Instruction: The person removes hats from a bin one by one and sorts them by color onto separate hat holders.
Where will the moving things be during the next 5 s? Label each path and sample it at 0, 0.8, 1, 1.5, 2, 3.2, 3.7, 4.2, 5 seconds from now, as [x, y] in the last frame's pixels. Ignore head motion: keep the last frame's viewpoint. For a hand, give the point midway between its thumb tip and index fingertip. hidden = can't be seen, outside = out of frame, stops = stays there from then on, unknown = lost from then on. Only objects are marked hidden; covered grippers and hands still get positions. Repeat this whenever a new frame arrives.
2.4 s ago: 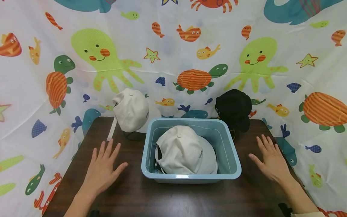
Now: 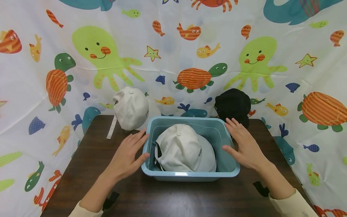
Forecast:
right hand: [221, 135] [207, 134] [204, 134] [199, 136] [194, 138] [188, 141] [189, 144] [192, 141] [195, 136]

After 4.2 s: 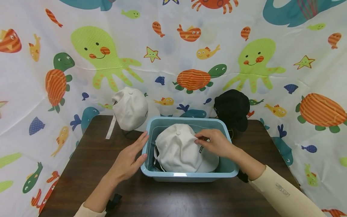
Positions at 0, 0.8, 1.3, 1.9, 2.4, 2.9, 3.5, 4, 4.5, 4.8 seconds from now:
white baseball cap: [183, 149] [185, 146] [187, 142] [186, 134] [183, 121] [178, 111] [167, 97] [157, 90] [149, 85] [141, 85]
right hand: [192, 142] [195, 137] [197, 131] [197, 123] [196, 111] [191, 99] [178, 84] [169, 77] [160, 74] [152, 75]

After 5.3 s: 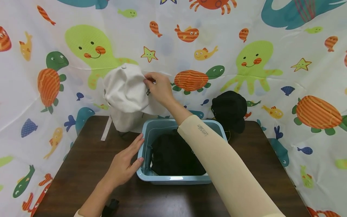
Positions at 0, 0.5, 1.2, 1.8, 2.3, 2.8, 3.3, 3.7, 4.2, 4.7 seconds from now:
white baseball cap: [131, 90] [130, 100] [129, 104] [129, 105] [127, 108] stops
right hand: [140, 78] [136, 86] [134, 89] [135, 91] [136, 97] [139, 100] [141, 93] [144, 94] [161, 104] [174, 119]

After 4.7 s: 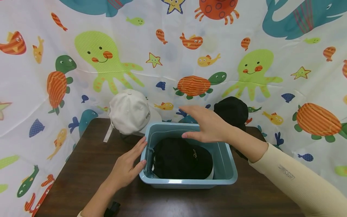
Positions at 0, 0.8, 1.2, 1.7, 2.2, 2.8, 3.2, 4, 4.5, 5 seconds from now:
black baseball cap: [182, 159] [182, 159] [182, 159] [182, 159] [182, 159] [182, 159] [182, 159] [187, 159] [189, 158] [192, 155]
right hand: [178, 122] [186, 140] [185, 147] [183, 150] [182, 154] [182, 154] [182, 154] [184, 153] [187, 149] [190, 146]

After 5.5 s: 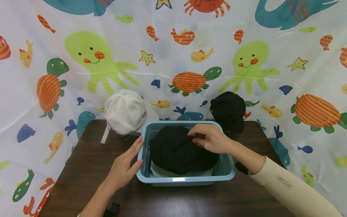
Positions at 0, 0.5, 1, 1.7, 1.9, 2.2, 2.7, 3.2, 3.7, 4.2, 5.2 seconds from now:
black baseball cap: [182, 150] [185, 144] [187, 139] [197, 128] [202, 124] [209, 118] [218, 111] [228, 104] [236, 99] [238, 99] [238, 106]
right hand: [188, 139] [193, 134] [198, 127] [210, 117] [214, 112] [223, 107] [234, 98] [246, 90] [253, 84] [254, 84] [251, 92]

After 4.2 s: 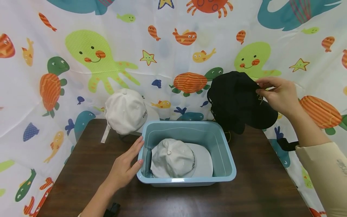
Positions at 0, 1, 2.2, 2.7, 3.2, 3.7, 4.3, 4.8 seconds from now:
black baseball cap: [240, 100] [239, 106] [233, 111] [233, 112] stops
right hand: [256, 85] [252, 93] [247, 102] [246, 103] [245, 104] [246, 105] [250, 103] [249, 101]

